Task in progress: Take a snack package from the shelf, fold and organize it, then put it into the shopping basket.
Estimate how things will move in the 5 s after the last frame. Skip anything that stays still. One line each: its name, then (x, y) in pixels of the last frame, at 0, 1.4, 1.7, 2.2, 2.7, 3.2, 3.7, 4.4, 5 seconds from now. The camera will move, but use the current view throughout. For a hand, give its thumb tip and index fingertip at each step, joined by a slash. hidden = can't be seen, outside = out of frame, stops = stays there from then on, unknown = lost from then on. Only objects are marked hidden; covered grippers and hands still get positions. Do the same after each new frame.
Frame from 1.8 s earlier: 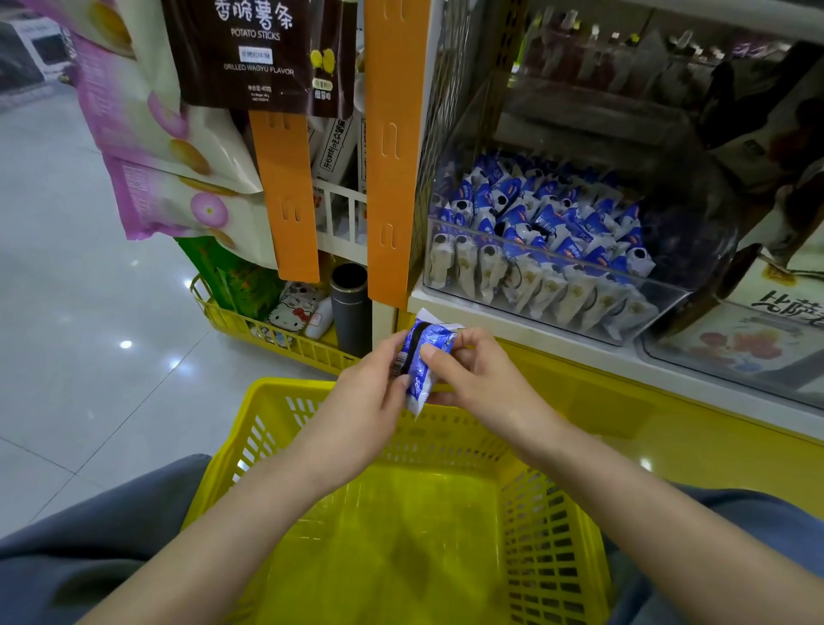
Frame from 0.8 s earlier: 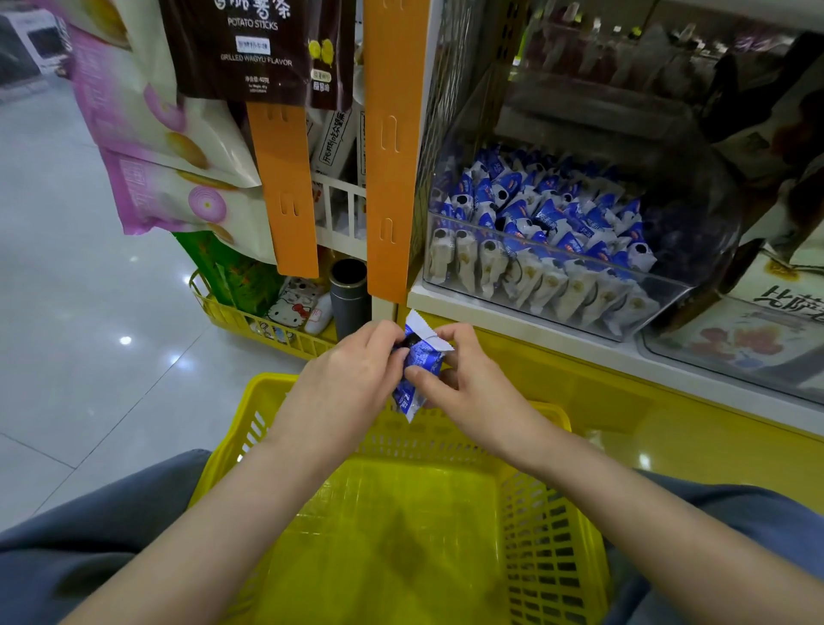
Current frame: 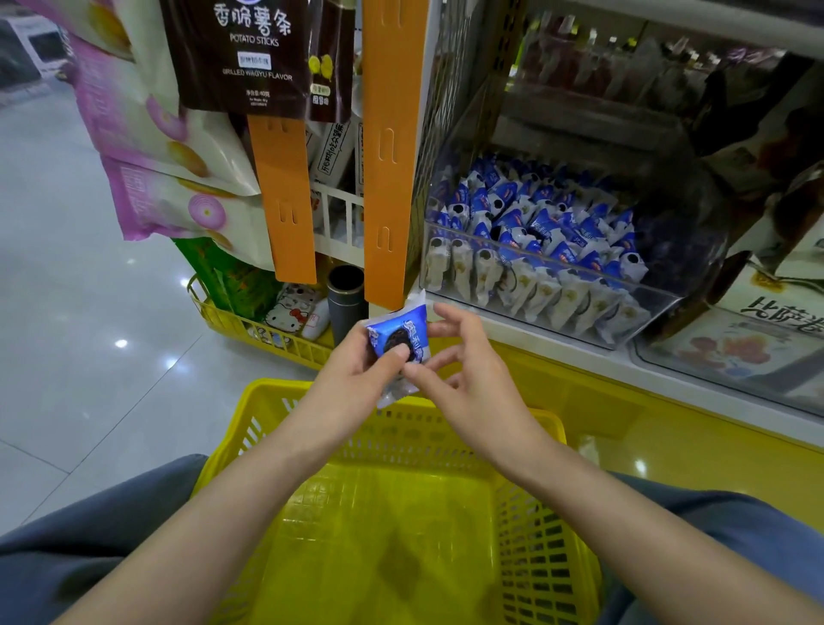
blue and white Oreo packet: (398, 345) (415, 254) (420, 260) (416, 257) (415, 258) (423, 236) (436, 301) (549, 172) (522, 214)
blue and white Oreo packet: hidden hidden hidden (522, 214) (536, 216) (492, 217) (423, 263) (422, 292) (426, 291)
left hand: (407, 342)/(417, 316) (414, 243)/(413, 221) (419, 249)/(419, 225) (415, 247)/(412, 224) (414, 247)/(410, 224) (405, 231)/(427, 212) (394, 235)/(436, 251) (421, 283)/(413, 269) (427, 281)/(417, 264)
right hand: (399, 364)/(421, 299) (536, 218)/(546, 210) (515, 223)/(535, 223) (511, 215)/(535, 230) (536, 206)/(540, 199) (492, 173)/(482, 176) (452, 213)/(415, 223) (546, 166)/(563, 174) (503, 213)/(518, 237)

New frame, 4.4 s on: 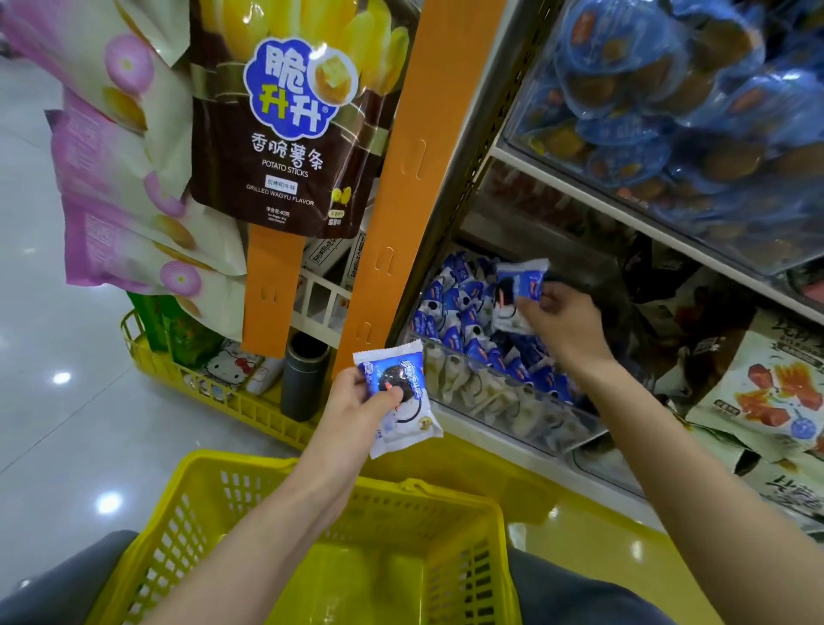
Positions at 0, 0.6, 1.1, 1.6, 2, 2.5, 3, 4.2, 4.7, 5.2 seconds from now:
blue and white Oreo packet: (518, 295) (488, 319) hidden hidden hidden hidden hidden hidden hidden hidden
blue and white Oreo packet: (398, 397) (402, 397) (405, 402) (414, 428) (380, 475) (392, 462) (363, 456) (371, 479) (368, 482) (348, 473)
left hand: (398, 388)/(391, 372) (404, 388)/(396, 368) (408, 395)/(402, 372) (415, 435)/(411, 396) (378, 421)/(388, 434) (401, 446)/(388, 442) (336, 422)/(344, 436) (380, 477)/(370, 447) (380, 456)/(373, 447) (354, 440)/(355, 436)
right hand: (516, 293)/(528, 298) (472, 317)/(482, 338) (480, 314)/(491, 315) (411, 412)/(419, 382) (387, 433)/(386, 446) (410, 424)/(411, 436) (383, 496)/(385, 469) (397, 431)/(375, 446) (376, 467)/(366, 447) (361, 472)/(361, 449)

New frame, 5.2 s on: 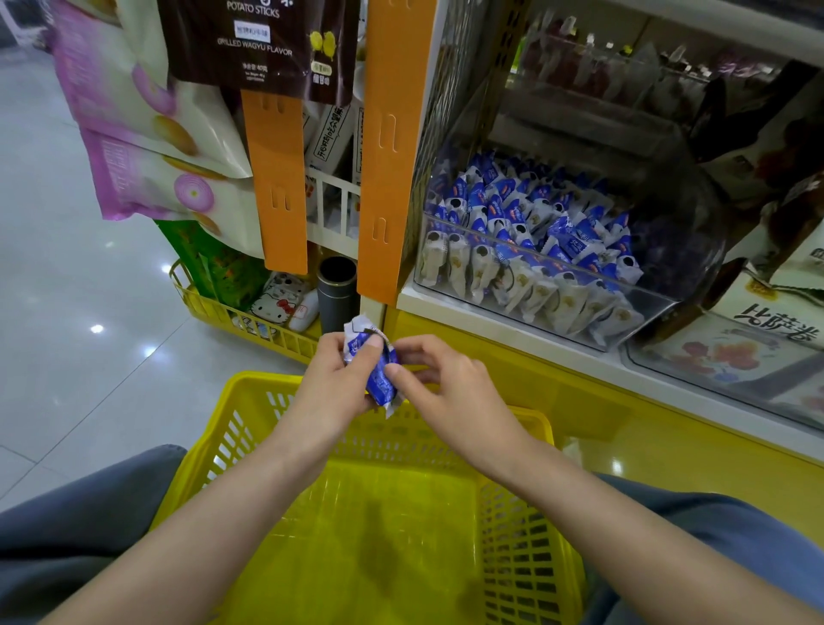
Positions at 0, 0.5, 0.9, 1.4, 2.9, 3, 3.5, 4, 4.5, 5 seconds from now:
blue and white Oreo packet: (372, 365) (370, 357) (378, 346) (414, 345) (394, 345) (404, 338) (427, 308) (392, 273) (406, 283) (417, 248)
blue and white Oreo packet: hidden hidden hidden hidden hidden hidden hidden (569, 203) (579, 203) (419, 309)
left hand: (376, 333)/(377, 330) (381, 341)/(381, 333) (373, 334)/(389, 317) (377, 314)/(403, 332) (408, 331)/(405, 311) (415, 334)/(412, 307) (423, 302)/(420, 295) (394, 257)/(396, 238) (399, 265)/(407, 254) (427, 279)/(451, 272)
right hand: (384, 362)/(384, 343) (397, 347)/(388, 335) (392, 356)/(389, 343) (403, 360)/(408, 328) (405, 344)/(397, 336) (425, 334)/(408, 332) (445, 314)/(441, 308) (555, 205)/(573, 201) (563, 195)/(584, 178) (422, 283)/(427, 261)

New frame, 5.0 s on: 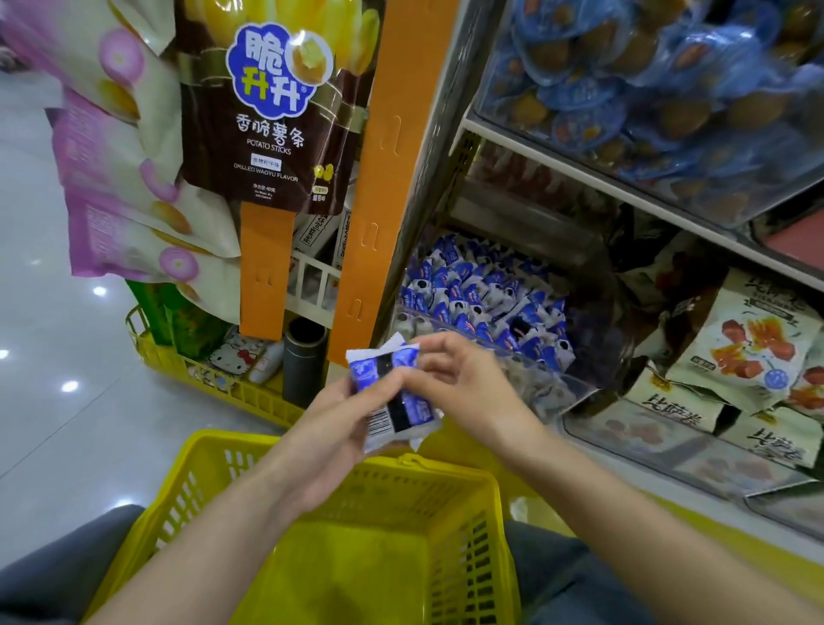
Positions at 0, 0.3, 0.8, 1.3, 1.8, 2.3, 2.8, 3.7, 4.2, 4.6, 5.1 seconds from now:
blue and white Oreo packet: (393, 343) (420, 382) (501, 280) (500, 300) hidden hidden hidden hidden hidden hidden hidden
blue and white Oreo packet: (391, 396) (382, 401) (369, 384) (377, 378) (387, 382) (390, 436) (382, 458) (386, 413) (383, 442) (387, 459) (376, 431)
left hand: (401, 374)/(420, 361) (400, 386)/(415, 359) (384, 365)/(381, 344) (384, 353)/(386, 337) (396, 362)/(395, 344) (402, 436)/(402, 406) (383, 415)/(394, 428) (363, 394)/(369, 391) (378, 412)/(383, 423) (384, 410)/(390, 421) (377, 409)/(366, 389)
right hand: (395, 372)/(400, 352) (406, 382)/(400, 360) (505, 278)/(510, 263) (489, 305)/(505, 291) (491, 289)/(494, 289) (399, 405)/(401, 406) (390, 428)/(394, 426) (404, 436)/(399, 407) (399, 409)/(392, 409) (393, 421)/(394, 423) (396, 415)/(399, 418)

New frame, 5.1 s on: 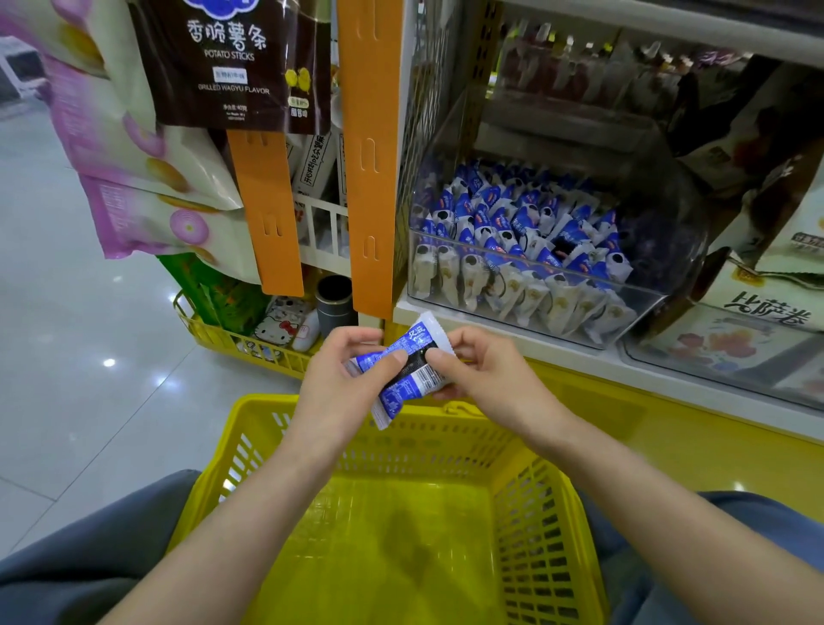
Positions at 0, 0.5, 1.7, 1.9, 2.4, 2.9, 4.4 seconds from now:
blue and white Oreo packet: (403, 369) (400, 372) (415, 387) (421, 385) (404, 356) (416, 326) (417, 274)
left hand: (401, 345)/(388, 327) (411, 373)/(394, 356) (396, 359)/(401, 345) (408, 360)/(414, 359) (397, 340)/(402, 337) (420, 325)/(432, 313) (410, 281)/(432, 270)
right hand: (424, 351)/(426, 353) (411, 369)/(405, 348) (399, 391)/(412, 360) (399, 396)/(418, 357) (411, 372)/(420, 331) (433, 352)/(427, 328) (476, 232)/(481, 243)

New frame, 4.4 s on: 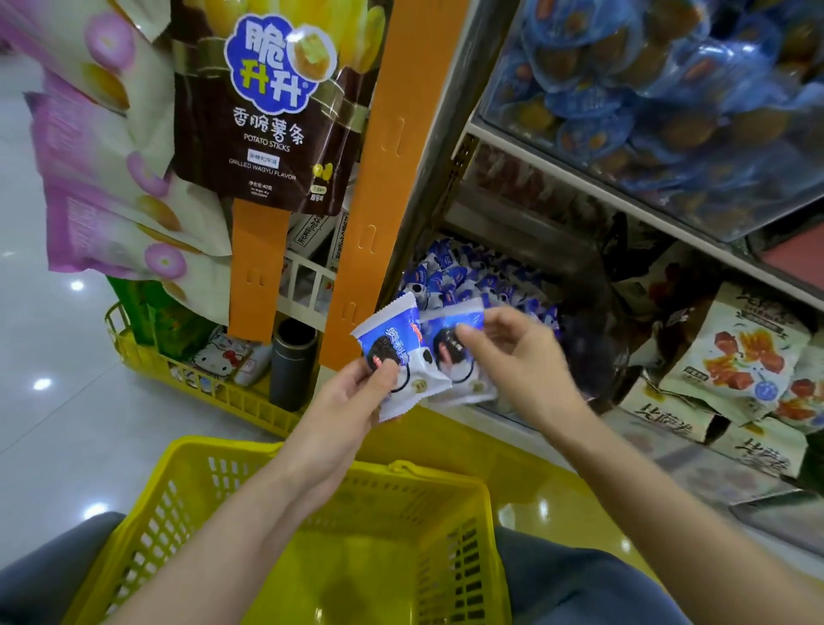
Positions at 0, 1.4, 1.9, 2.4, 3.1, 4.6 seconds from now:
blue and white Oreo packet: (400, 357) (519, 301) (505, 321) hidden hidden hidden
blue and white Oreo packet: (457, 352) (402, 394) (408, 396) (404, 396) (390, 450) (388, 584)
left hand: (396, 367)/(412, 352) (396, 381)/(396, 359) (403, 383)/(402, 358) (400, 383)/(400, 362) (387, 407)/(383, 415) (381, 576)/(382, 573)
right hand: (455, 327)/(458, 336) (522, 312)/(532, 320) (498, 311)/(501, 318) (445, 345)/(448, 320) (393, 410)/(394, 417) (482, 503)/(493, 484)

